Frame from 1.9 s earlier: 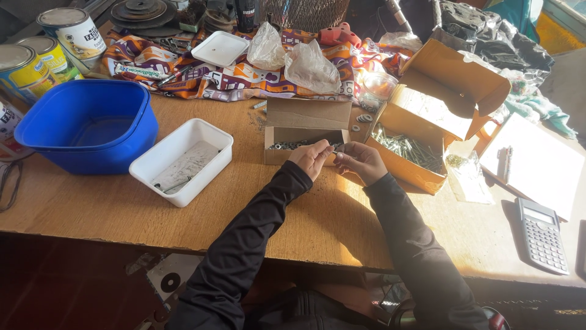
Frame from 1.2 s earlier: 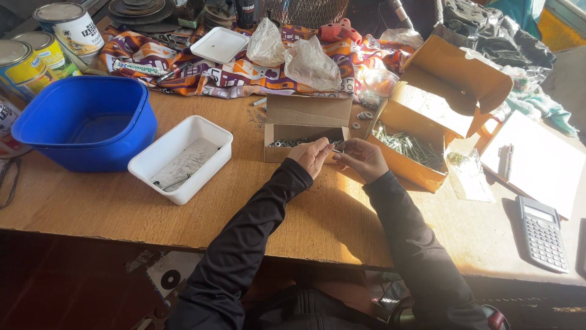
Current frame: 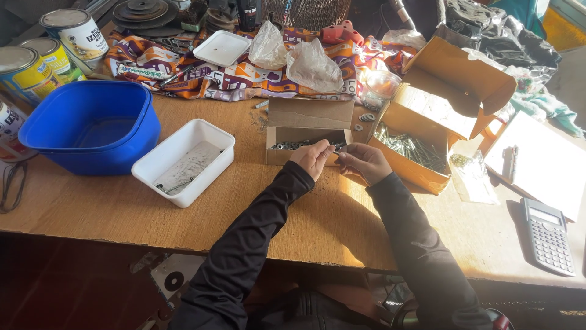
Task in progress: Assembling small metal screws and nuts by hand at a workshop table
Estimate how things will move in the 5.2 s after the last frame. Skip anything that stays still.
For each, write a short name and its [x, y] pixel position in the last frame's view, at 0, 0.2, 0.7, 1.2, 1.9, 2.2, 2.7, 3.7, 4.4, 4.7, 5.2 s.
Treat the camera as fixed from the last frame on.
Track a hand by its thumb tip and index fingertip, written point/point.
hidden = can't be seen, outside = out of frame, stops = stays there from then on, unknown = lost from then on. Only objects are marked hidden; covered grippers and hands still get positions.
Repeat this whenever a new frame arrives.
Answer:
right hand: [338, 154]/[338, 154] [343, 145]/[335, 154] [342, 148]/[336, 159] [338, 156]/[340, 151] [344, 147]/[337, 160] [347, 143]/[336, 159] [342, 151]/[338, 157] [345, 145]/[338, 150] [347, 144]/[340, 151] [340, 155]/[340, 150] [343, 152]/[342, 149]

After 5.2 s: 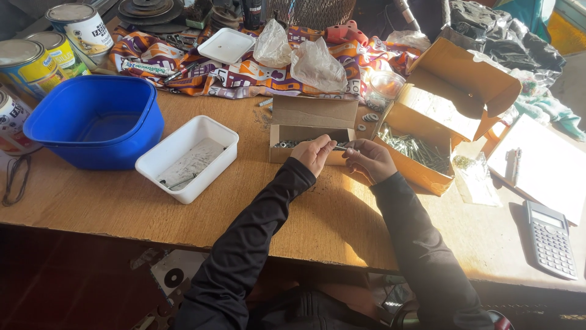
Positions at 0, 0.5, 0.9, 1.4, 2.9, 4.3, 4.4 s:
right hand: [346, 150]/[345, 148] [354, 139]/[344, 152] [355, 140]/[342, 153] [347, 146]/[342, 154] [351, 143]/[345, 153] [347, 148]/[349, 142] [354, 140]/[344, 147]

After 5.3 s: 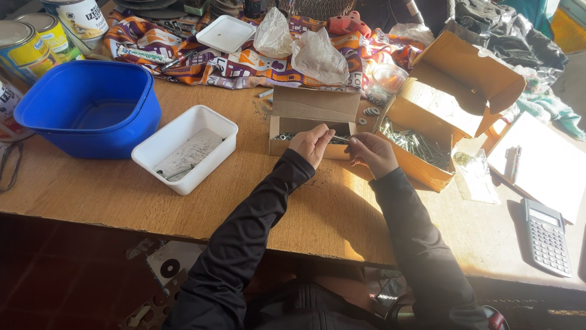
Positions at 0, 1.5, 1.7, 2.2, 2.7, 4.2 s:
long silver screw with nut: [342, 138] [343, 137] [330, 124] [187, 147] hidden hidden
left hand: [331, 132]/[325, 143] [331, 130]/[324, 139] [315, 119]/[311, 130] [178, 153]/[176, 153] [233, 160]/[217, 151] [316, 132]/[304, 142]
right hand: [350, 140]/[347, 140] [352, 139]/[353, 134] [358, 135]/[359, 131] [357, 136]/[356, 132] [352, 142]/[351, 136] [571, 265]/outside

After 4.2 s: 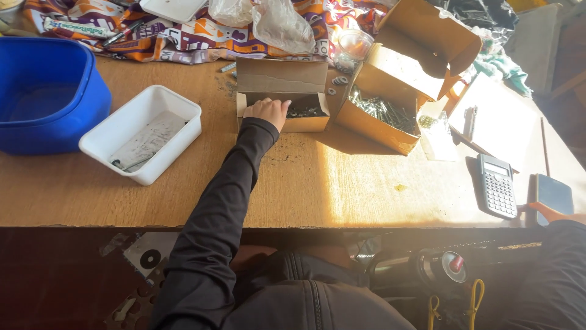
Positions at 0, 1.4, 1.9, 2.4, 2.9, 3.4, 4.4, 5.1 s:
black smartphone: [554, 195] [551, 108] [563, 118] outside [544, 178] [529, 173] [530, 189] [530, 189]
left hand: [288, 101]/[276, 113] [283, 100]/[269, 118] [282, 100]/[269, 118] [285, 101]/[274, 115] [287, 100]/[274, 113] [289, 104]/[276, 113] [292, 105]/[288, 114] [287, 102]/[288, 91]
right hand: [523, 206]/[558, 224] [491, 135]/[573, 120] [500, 146]/outside [541, 157]/outside [521, 185]/[567, 206] [532, 156]/[560, 159] [361, 102]/[355, 93] [381, 70]/[382, 62]

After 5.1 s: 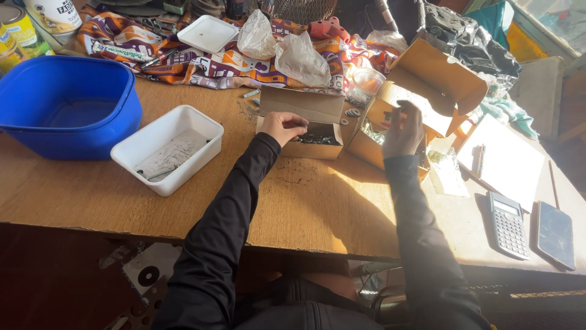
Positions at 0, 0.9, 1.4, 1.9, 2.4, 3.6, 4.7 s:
small metal nut: [305, 126] [297, 117] [298, 120] [300, 120] [303, 120] [304, 123] [306, 124]
left hand: [305, 133]/[307, 123] [295, 115]/[296, 109] [297, 118]/[296, 112] [300, 120]/[297, 115] [304, 120]/[305, 115] [306, 126]/[304, 118] [308, 130]/[306, 120]
right hand: [397, 110]/[397, 103] [311, 128]/[309, 123] [313, 130]/[312, 126] [318, 129]/[315, 124] [318, 126]/[318, 120] [327, 121]/[324, 125] [329, 121]/[325, 125]

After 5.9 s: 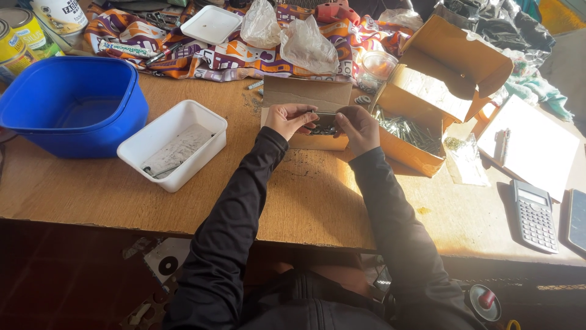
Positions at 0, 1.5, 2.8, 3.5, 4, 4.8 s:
right hand: [337, 113]/[336, 113] [340, 111]/[334, 124] [339, 110]/[332, 127] [336, 114]/[334, 116] [336, 113]/[331, 125] [337, 113]/[331, 126]

